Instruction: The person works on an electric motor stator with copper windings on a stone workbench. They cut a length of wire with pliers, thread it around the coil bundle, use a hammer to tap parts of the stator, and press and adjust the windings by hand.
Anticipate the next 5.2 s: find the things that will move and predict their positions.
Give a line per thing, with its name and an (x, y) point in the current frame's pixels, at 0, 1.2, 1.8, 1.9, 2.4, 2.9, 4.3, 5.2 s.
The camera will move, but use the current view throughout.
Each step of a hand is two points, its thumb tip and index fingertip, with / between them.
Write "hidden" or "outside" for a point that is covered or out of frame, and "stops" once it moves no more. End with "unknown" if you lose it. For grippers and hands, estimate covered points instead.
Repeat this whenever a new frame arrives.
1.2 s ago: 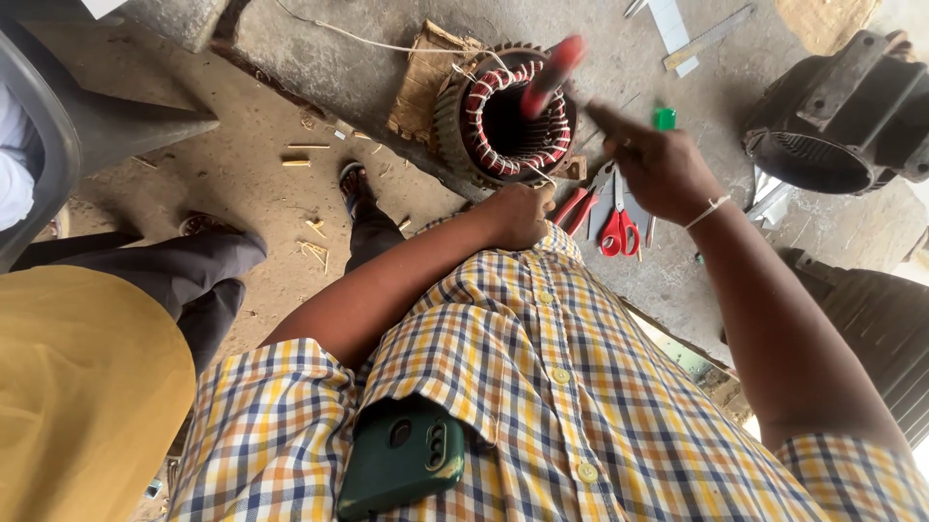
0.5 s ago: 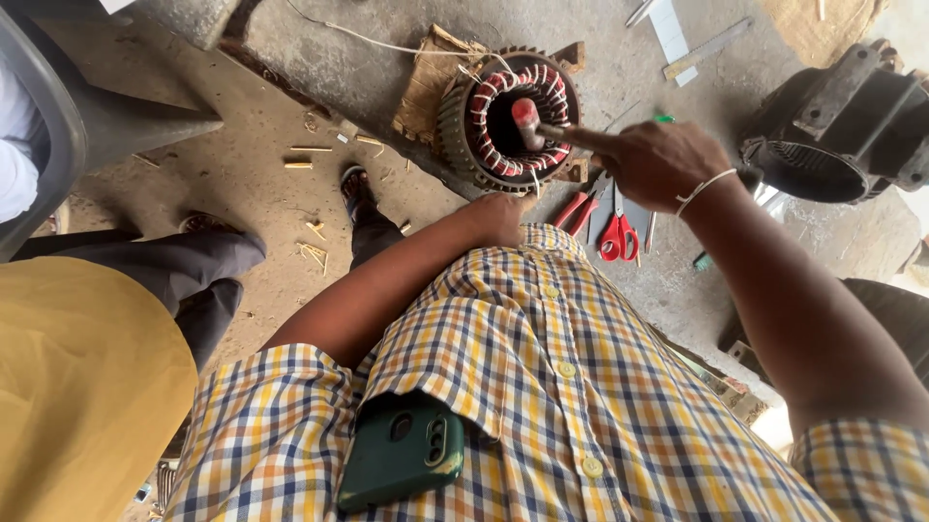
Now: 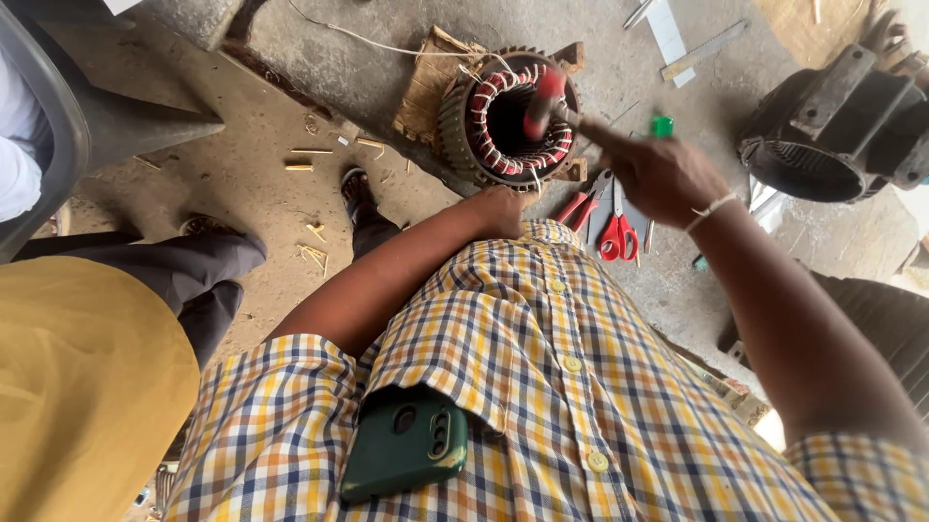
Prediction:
red-headed hammer: (578, 122) (591, 153) (562, 140) (564, 158) (562, 151) (570, 161) (660, 239) (660, 239)
white binding cord: (536, 181) (513, 182) (522, 187) (523, 186) (527, 185) (522, 181) (481, 140) (519, 166)
left hand: (513, 227)/(532, 188) (494, 228)/(514, 198) (500, 235)/(521, 201) (502, 236)/(520, 200) (502, 230)/(524, 196) (505, 227)/(523, 196) (481, 139)/(468, 125) (504, 151)/(492, 106)
right hand: (605, 159)/(578, 128) (582, 180)/(571, 144) (579, 163)/(559, 136) (583, 164)/(563, 139) (599, 151)/(567, 130) (587, 185)/(570, 155) (496, 189)/(488, 178) (509, 145)/(518, 142)

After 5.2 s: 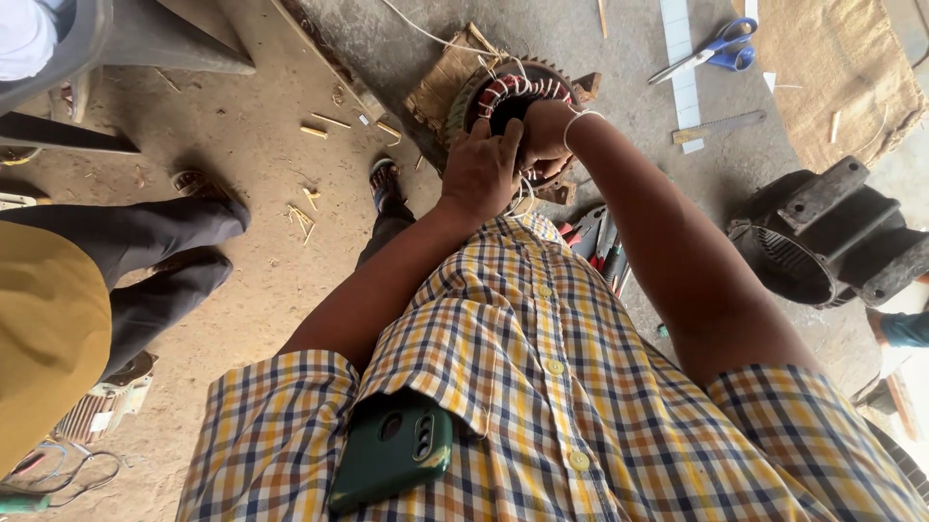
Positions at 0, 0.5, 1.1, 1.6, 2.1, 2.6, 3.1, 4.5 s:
white binding cord: (525, 188) (541, 142) (521, 167) (513, 179) (528, 171) (516, 168) (527, 187) (534, 182)
left hand: (515, 170)/(515, 123) (513, 170)/(509, 117) (500, 161)/(491, 167) (500, 164)/(488, 167) (508, 146)/(495, 160) (504, 152)/(497, 152) (506, 157)/(499, 161) (522, 167)/(511, 177)
right hand: (522, 167)/(531, 167) (557, 103)/(550, 108) (518, 139)/(521, 133) (505, 133)/(523, 128) (524, 188)/(522, 184) (520, 188)/(518, 184) (545, 225)/(544, 213) (543, 178)/(553, 170)

